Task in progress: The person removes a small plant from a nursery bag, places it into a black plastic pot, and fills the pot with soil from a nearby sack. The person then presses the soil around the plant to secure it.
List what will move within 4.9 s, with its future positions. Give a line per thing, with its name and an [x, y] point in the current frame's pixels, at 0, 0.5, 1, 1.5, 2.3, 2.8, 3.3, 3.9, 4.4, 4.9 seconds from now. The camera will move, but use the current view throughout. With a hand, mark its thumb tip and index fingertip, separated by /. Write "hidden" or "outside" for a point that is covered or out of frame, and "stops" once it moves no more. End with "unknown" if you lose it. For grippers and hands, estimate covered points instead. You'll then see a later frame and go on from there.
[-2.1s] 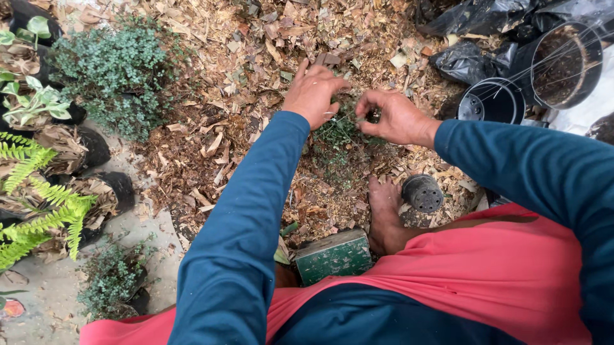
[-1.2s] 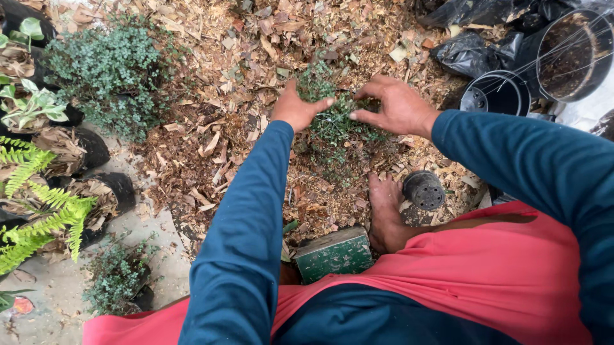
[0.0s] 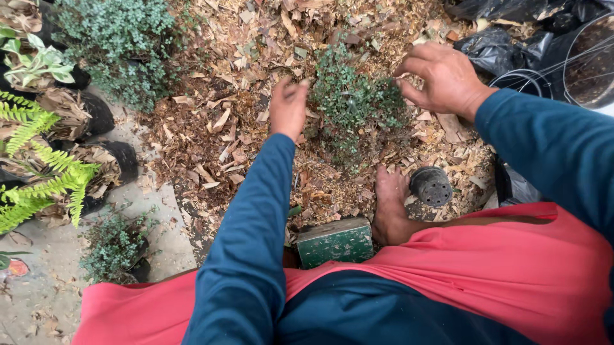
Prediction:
small leafy plant in a hanging pot: [353, 98] [353, 98] [353, 98] [353, 98] [353, 98] [353, 98] [355, 98] [321, 132] [339, 165] [340, 154]
left hand: [306, 88]/[289, 80] [344, 146]/[332, 143] [326, 125]/[324, 122] [340, 156]/[325, 124] [339, 140]/[322, 128] [342, 138]/[320, 128] [346, 134]/[330, 130] [302, 122]/[297, 107] [269, 82]/[295, 71] [308, 73]/[310, 62]
right hand: [399, 83]/[401, 76] [377, 117]/[378, 111] [388, 117]/[389, 109] [391, 110]/[389, 102] [410, 147]/[405, 140] [398, 137]/[396, 131] [385, 151]/[375, 118] [344, 139]/[349, 128] outside/[576, 45] outside

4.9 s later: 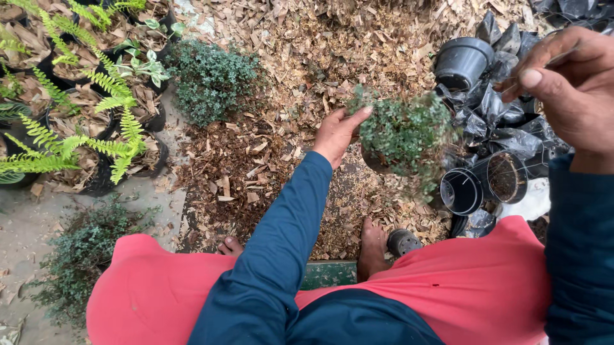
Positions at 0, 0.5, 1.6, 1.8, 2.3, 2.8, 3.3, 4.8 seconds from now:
small leafy plant in a hanging pot: [403, 132] [409, 132] [400, 147] [406, 145] [400, 150] [409, 149] [410, 141] [391, 124]
left hand: [364, 113]/[359, 113] [348, 108]/[343, 84] [374, 148]/[362, 149] [366, 162]/[358, 165] [319, 115]/[341, 107] [334, 151]/[341, 125] [344, 147]/[343, 151] [374, 155]/[371, 151]
right hand: [532, 73]/[535, 80] [535, 59]/[537, 87] [520, 79]/[517, 104] [512, 91]/[509, 113] [525, 91]/[517, 117] [545, 89]/[533, 115] [509, 79]/[507, 101] [429, 72]/[431, 80]

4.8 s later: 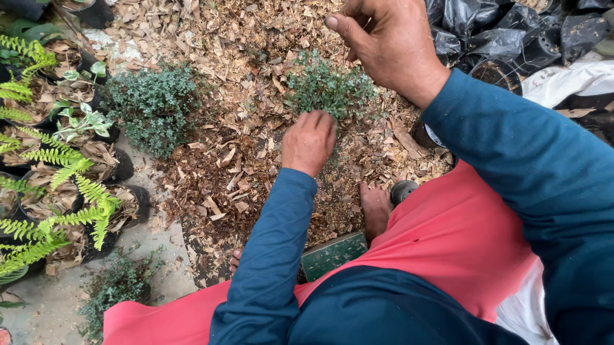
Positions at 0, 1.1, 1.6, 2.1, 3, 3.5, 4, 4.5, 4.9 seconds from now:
small leafy plant in a hanging pot: [331, 88] [323, 92] [311, 120] [314, 122] [333, 115] stops
left hand: [332, 124]/[328, 121] [334, 109]/[310, 85] [311, 71]/[306, 77] [315, 68]/[313, 64] [350, 99]/[344, 89] [369, 161]/[371, 150] [359, 167]/[357, 156] [351, 166]/[351, 150] [353, 168]/[351, 154]
right hand: [333, 21]/[342, 28] [309, 39]/[318, 39] [293, 54]/[297, 52] unknown

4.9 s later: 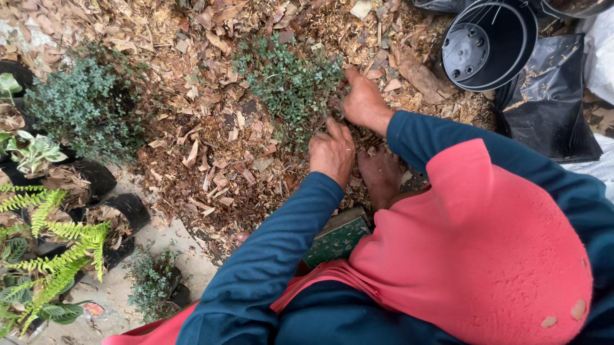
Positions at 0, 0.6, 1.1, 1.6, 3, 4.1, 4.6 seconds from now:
small leafy plant in a hanging pot: [290, 84] [290, 84] [290, 84] [290, 84] [290, 84] [290, 84] [258, 121]
left hand: [338, 143]/[334, 123] [337, 151]/[335, 132] [334, 151]/[332, 131] [338, 152]/[333, 136] [328, 158]/[325, 137] [312, 151]/[307, 146] [226, 137]/[211, 121]
right hand: [353, 101]/[346, 87] [345, 101]/[343, 83] [363, 120]/[356, 110] [337, 111]/[342, 104] [340, 98]/[345, 85] [332, 91]/[316, 57] [208, 150]/[201, 138]

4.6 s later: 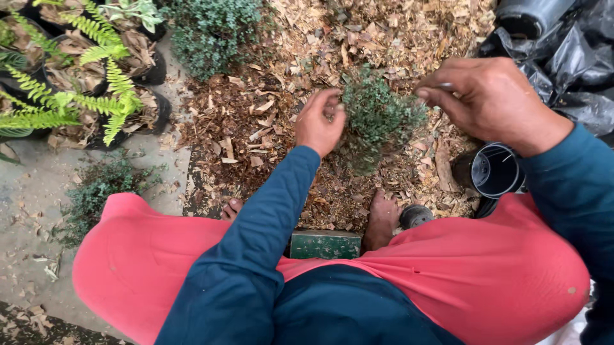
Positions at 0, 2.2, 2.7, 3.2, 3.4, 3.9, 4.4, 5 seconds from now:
black plastic pot: [497, 171] [497, 171] [497, 171] [497, 171] [497, 171] [497, 171] [491, 169] [498, 154]

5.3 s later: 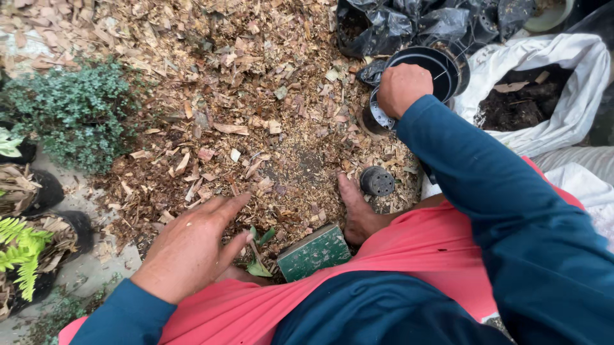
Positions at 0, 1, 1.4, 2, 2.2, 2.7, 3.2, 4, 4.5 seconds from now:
black plastic pot: [422, 79] [299, 141] [259, 140] [260, 134] [260, 134] [267, 137] [259, 130] [264, 133] [264, 133]
thin wire pot hanger: [436, 77] [230, 82] [183, 84] hidden hidden hidden hidden hidden hidden
handful of dry leaves and wood chips: hidden hidden hidden hidden [237, 60] [277, 61] [261, 136] [270, 138] [264, 141]
left hand: [249, 234]/[248, 185] [226, 119]/[235, 127] [168, 119]/[165, 110] [226, 138]/[186, 117] [224, 135]/[192, 125] [246, 127]/[242, 126] [240, 122]/[242, 121] [214, 137]/[181, 120] [243, 138]/[201, 132]
right hand: [392, 89]/[395, 90] [309, 171]/[308, 163] [272, 168]/[267, 164] [222, 43]/[235, 17] [257, 97]/[232, 72] [280, 45]/[284, 43] [279, 133]/[265, 122] [291, 101]/[289, 98] [283, 161]/[275, 143]

